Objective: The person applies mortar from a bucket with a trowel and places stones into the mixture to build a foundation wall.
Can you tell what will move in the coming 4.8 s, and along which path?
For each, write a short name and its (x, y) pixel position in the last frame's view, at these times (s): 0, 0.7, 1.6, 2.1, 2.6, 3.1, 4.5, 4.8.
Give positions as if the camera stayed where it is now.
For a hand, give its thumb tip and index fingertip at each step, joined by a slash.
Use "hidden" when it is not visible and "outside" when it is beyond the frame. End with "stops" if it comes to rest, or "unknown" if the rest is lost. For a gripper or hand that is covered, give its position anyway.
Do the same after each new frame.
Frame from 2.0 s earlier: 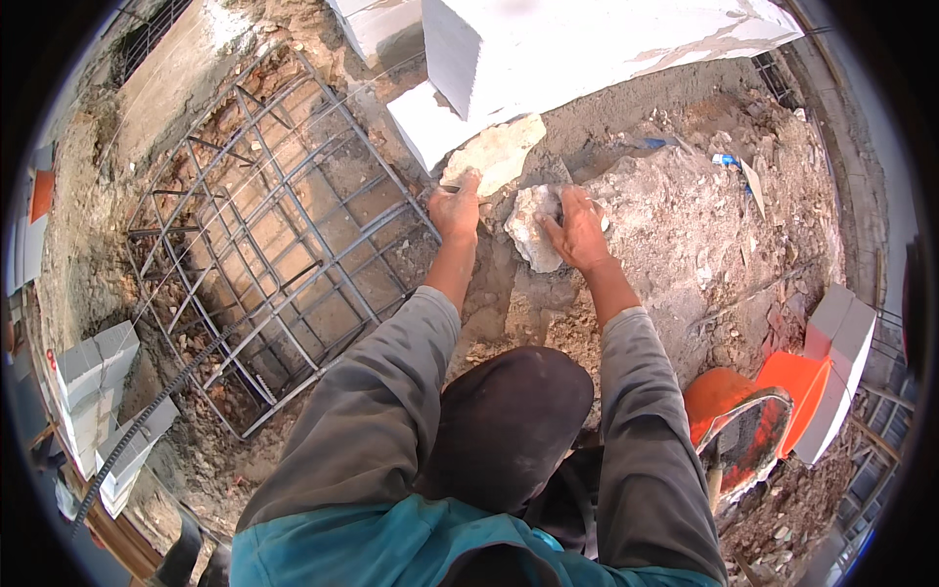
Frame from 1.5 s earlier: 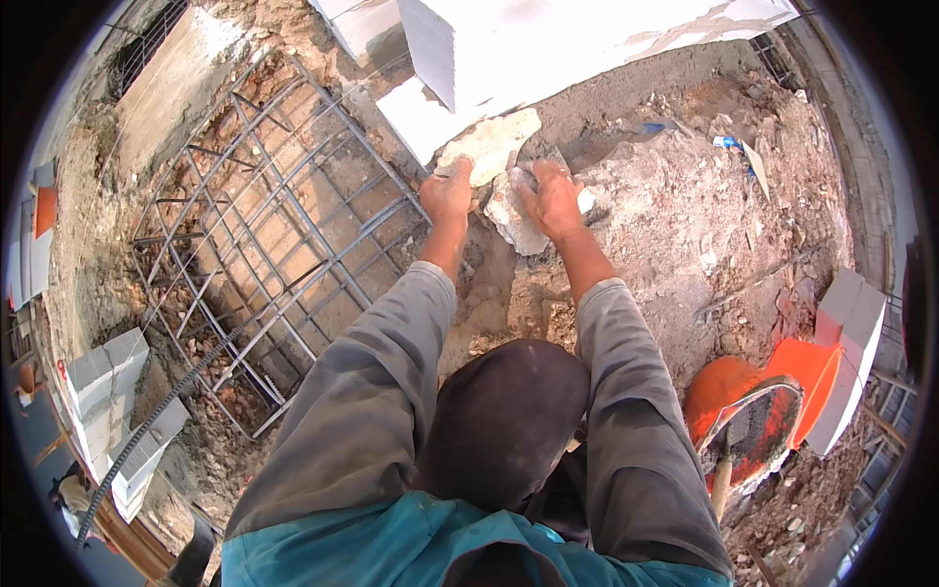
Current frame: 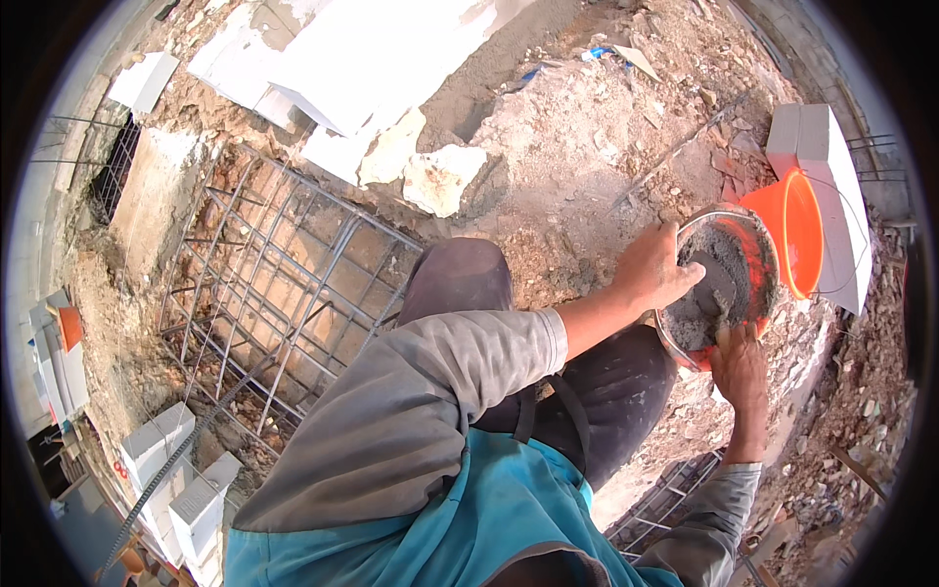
orange mortar bucket: (716, 286) (743, 338) (714, 292) (714, 292) (719, 285) (745, 340) (687, 281) (687, 281)
wooden-handled trowel: (720, 313) (713, 349) (725, 351) (552, 225) (754, 299) (699, 317) (724, 346) (597, 240)
left hand: (690, 265)/(670, 244) (726, 293)/(728, 278) (610, 218)/(612, 219) (463, 203)/(477, 206) (681, 242)/(656, 205) (708, 320)/(718, 281) (539, 198)/(535, 176) (352, 184)/(360, 187)
right hand: (724, 346)/(731, 330) (715, 402)/(719, 380) (722, 394)/(716, 370) (550, 250)/(558, 232) (756, 356)/(760, 349) (708, 369)/(716, 357) (719, 390)/(713, 369) (590, 282)/(589, 267)

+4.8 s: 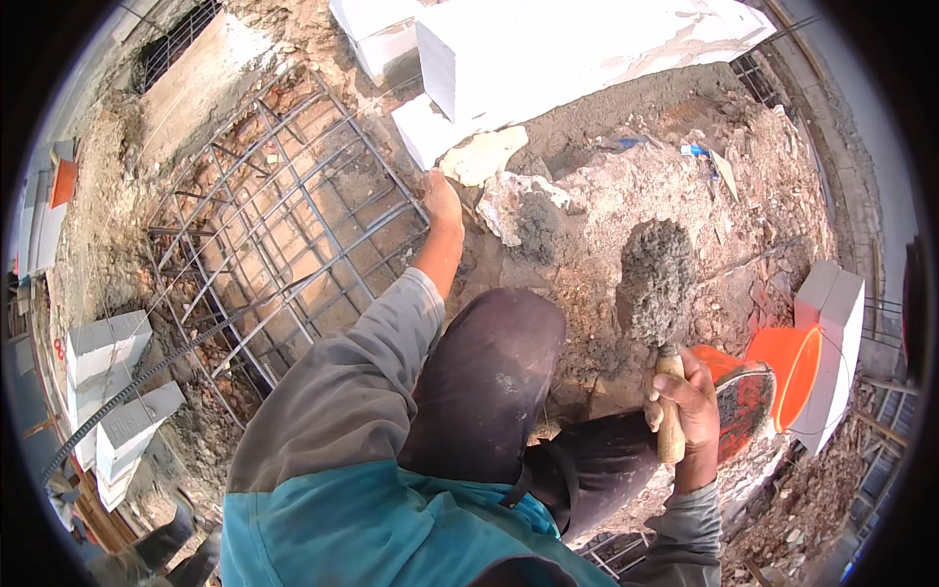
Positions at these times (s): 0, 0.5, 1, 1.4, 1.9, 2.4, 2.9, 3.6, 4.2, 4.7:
orange mortar bucket: (734, 399) (734, 399) (734, 399) (723, 422) (735, 476) (738, 487) (731, 461) (717, 411) stops
wooden-handled trowel: (663, 338) (506, 169) (630, 225) (735, 420) (691, 441) (702, 447) (669, 455) (714, 465) (569, 212) (533, 219)
left hand: (435, 168)/(436, 173) (454, 159)/(436, 171) (467, 155)/(430, 176) (697, 369)/(691, 326) (709, 436)/(721, 417) (711, 459)/(733, 441) (699, 433)/(702, 414) (644, 302)/(644, 266) (498, 199)/(502, 218) (465, 201)/(492, 213)
right hand: (657, 377)/(656, 362) (527, 233)/(530, 205) (626, 312)/(635, 274) (723, 455)/(730, 436) (682, 476)/(696, 461) (680, 478)/(687, 470) (658, 468)/(656, 459) (698, 513)/(694, 482) (575, 256)/(591, 248) (550, 252)/(563, 242)

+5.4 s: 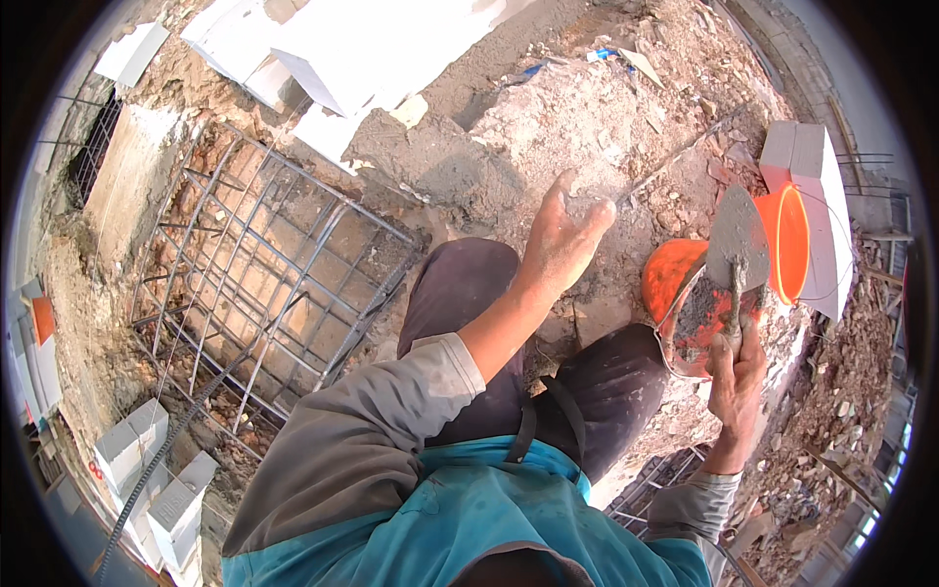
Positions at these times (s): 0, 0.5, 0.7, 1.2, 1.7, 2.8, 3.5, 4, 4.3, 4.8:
orange mortar bucket: (695, 302) (728, 320) (744, 336) (732, 332) (746, 367) (735, 317) (253, 237) (327, 197) (386, 185) (399, 143)
wooden-handled trowel: (737, 267) (676, 315) (731, 304) (728, 303) (738, 336) (687, 364) (489, 94) (380, 151) (396, 140) (528, 291)
left hand: (600, 201)/(563, 174) (686, 300)/(700, 271) (710, 318)/(732, 287) (694, 316)/(718, 290) (691, 360)/(746, 339) (673, 345)/(712, 288) (241, 309)/(210, 290) (293, 294)/(258, 236) (351, 275)/(317, 196) (443, 302)/(497, 203)
right hand: (719, 334)/(721, 320) (687, 360)/(688, 338) (717, 345)/(724, 335) (698, 355)/(704, 344) (717, 369)/(727, 360) (686, 385)/(670, 379) (481, 149)/(498, 142) (433, 222)/(426, 191) (469, 219)/(443, 177) (476, 265)/(471, 269)

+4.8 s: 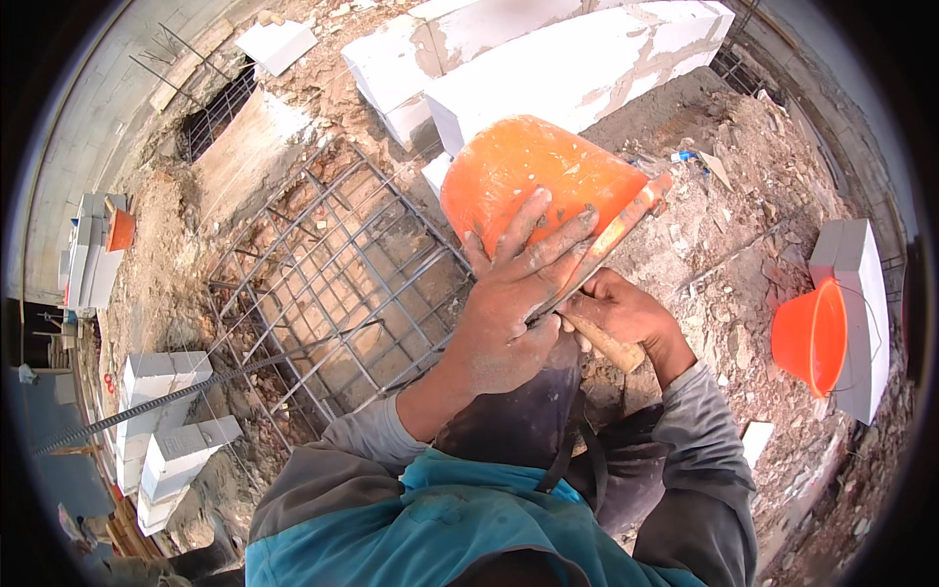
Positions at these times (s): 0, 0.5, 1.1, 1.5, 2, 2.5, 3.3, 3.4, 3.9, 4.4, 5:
orange mortar bucket: (543, 191) (357, 200) (380, 204) (368, 218) (324, 241) hidden hidden hidden hidden hidden hidden
wooden-handled trowel: (594, 335) (559, 188) (537, 228) (579, 278) (603, 303) (644, 493) (713, 572) (723, 579) (731, 552) (689, 573) outside
left hand: (537, 312)/(589, 248) (331, 296)/(307, 273) (326, 307)/(307, 288) (294, 346)/(268, 322) (270, 395)/(250, 367) (237, 483)/(223, 423) outside outside outside (157, 569)/(160, 563) outside
right hand: (560, 304)/(554, 309) (553, 231)/(551, 219) (530, 222)/(536, 239) (571, 286)/(572, 301) (599, 313)/(598, 321) (631, 545)/(641, 533) outside outside outside/(727, 574) outside outside

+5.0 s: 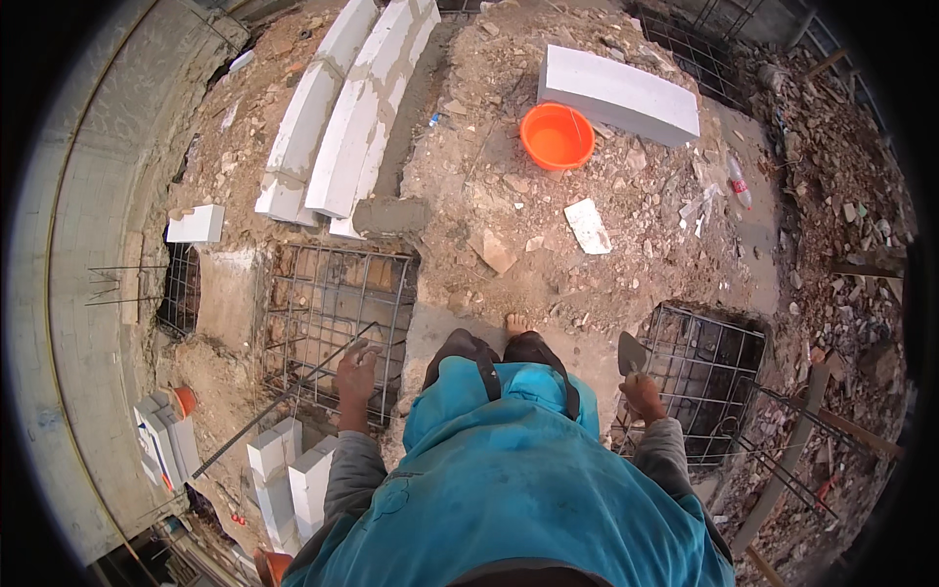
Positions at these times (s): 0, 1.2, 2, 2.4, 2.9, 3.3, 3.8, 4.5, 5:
wooden-handled trowel: (631, 361) (597, 370) (514, 275) (428, 330) (409, 351) (408, 351) (384, 342) (338, 238) (303, 226)
flat tan stone slab: (494, 251) (494, 251) (494, 251) (494, 251) (489, 255) (493, 240) (520, 226) (539, 152) (546, 38)
left hand: (371, 355)/(371, 348) (334, 359)/(337, 354) (369, 331)/(374, 331) (438, 337)/(449, 343) (422, 361)/(430, 369) (423, 363)/(430, 369) (396, 344)/(405, 350) (352, 257)/(352, 260) (316, 243)/(306, 259)
right hand: (619, 392)/(626, 384) (582, 396)/(594, 396) (509, 321)/(512, 313) (510, 308)/(500, 310) (512, 272)/(510, 273) (518, 259)/(517, 264) (531, 239)/(558, 236) (554, 189)/(576, 168) (564, 76)/(587, 61)

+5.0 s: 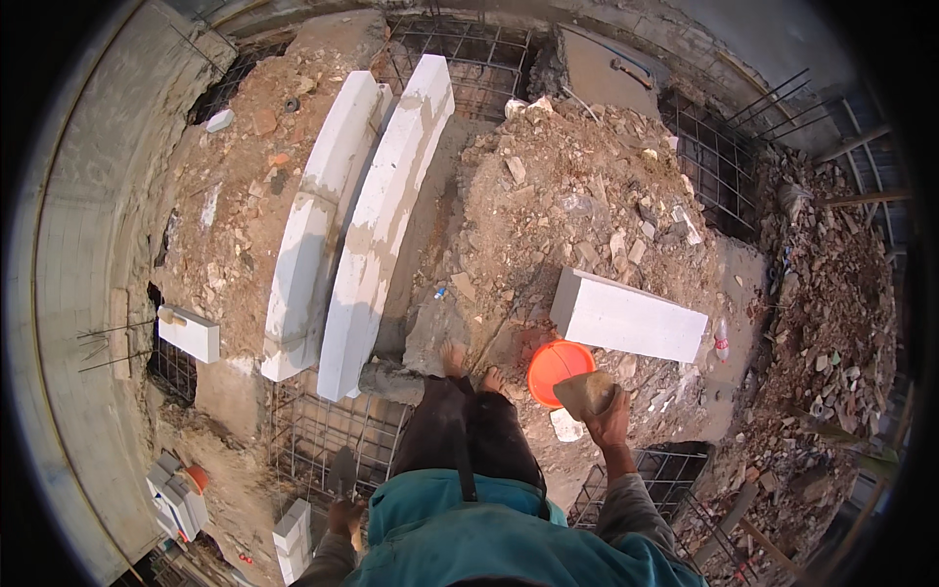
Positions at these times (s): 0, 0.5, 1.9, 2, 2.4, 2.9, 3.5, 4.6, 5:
wooden-handled trowel: (342, 478) (326, 315) (492, 160) (510, 173) (512, 160) (554, 169) (496, 198) (449, 149) (456, 137)
flat tan stone slab: (585, 395) (616, 390) (659, 50) (651, 41) (671, 16) (596, 34) (468, 105) (462, 127) (460, 128)
left hand: (362, 505)/(356, 512) (338, 353)/(337, 359) (523, 171)/(521, 186) (541, 181)/(541, 195) (542, 161)/(545, 172) (571, 160)/(578, 169) (516, 191)/(520, 200) (468, 147)/(468, 150) (474, 136)/(475, 138)
right hand: (585, 411)/(615, 385) (613, 407)/(648, 376) (676, 59)/(672, 36) (665, 46)/(657, 24) (677, 8)/outside (600, 22)/(595, 16) (476, 108)/(484, 105) (471, 133)/(477, 127) (473, 134)/(473, 126)

